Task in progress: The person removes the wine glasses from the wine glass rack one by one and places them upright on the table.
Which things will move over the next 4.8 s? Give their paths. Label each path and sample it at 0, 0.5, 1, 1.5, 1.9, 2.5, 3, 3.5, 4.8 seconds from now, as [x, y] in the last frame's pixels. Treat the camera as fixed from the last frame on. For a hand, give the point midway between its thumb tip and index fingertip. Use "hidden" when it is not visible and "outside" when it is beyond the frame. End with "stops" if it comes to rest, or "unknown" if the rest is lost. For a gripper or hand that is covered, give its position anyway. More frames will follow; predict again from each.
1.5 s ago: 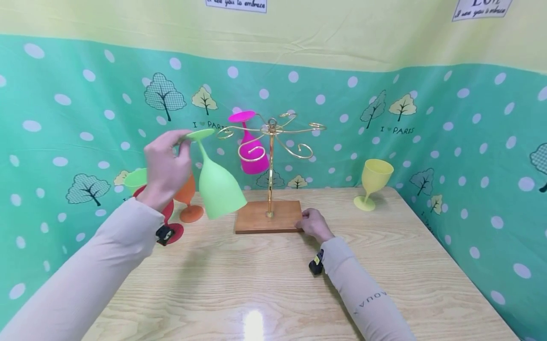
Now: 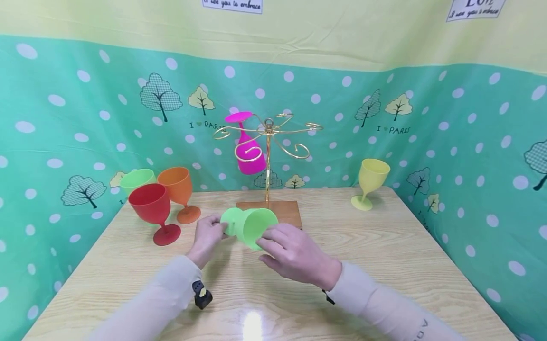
light green plastic wine glass: [253, 227] [263, 225] [284, 214] [319, 185] [336, 174] [341, 177] [343, 181] stops
left hand: [223, 223] [235, 232] [239, 230] [235, 223] stops
right hand: [256, 251] [265, 246] [289, 234] [322, 193] [337, 177] [344, 175] [346, 176] [345, 177] [302, 202]

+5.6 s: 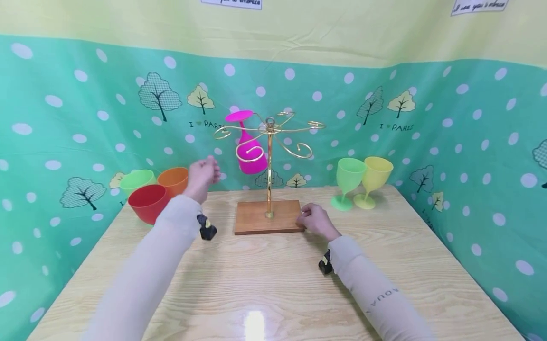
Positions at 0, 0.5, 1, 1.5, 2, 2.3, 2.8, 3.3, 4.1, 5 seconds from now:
magenta plastic wine glass: [250, 149] [250, 149] [246, 150] [232, 156] [227, 156] [227, 149] [241, 150] [234, 160] [225, 194] [264, 221]
left hand: [210, 160] [209, 109] [209, 109] [203, 109] [204, 114] [206, 111] [219, 112] [206, 122] [190, 166] [219, 209]
right hand: [297, 216] [297, 220] [296, 221] [296, 221] [296, 221] [297, 221] [296, 221] [296, 221] [291, 213] [282, 229]

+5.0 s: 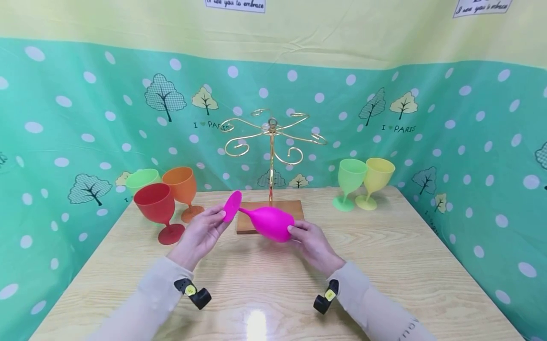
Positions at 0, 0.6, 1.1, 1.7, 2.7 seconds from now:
magenta plastic wine glass: [266, 221] [288, 216] [324, 204] [354, 198] [372, 197]
left hand: [222, 207] [244, 232] [235, 228] stops
right hand: [283, 228] [309, 219] [341, 206] [364, 196] [375, 195]

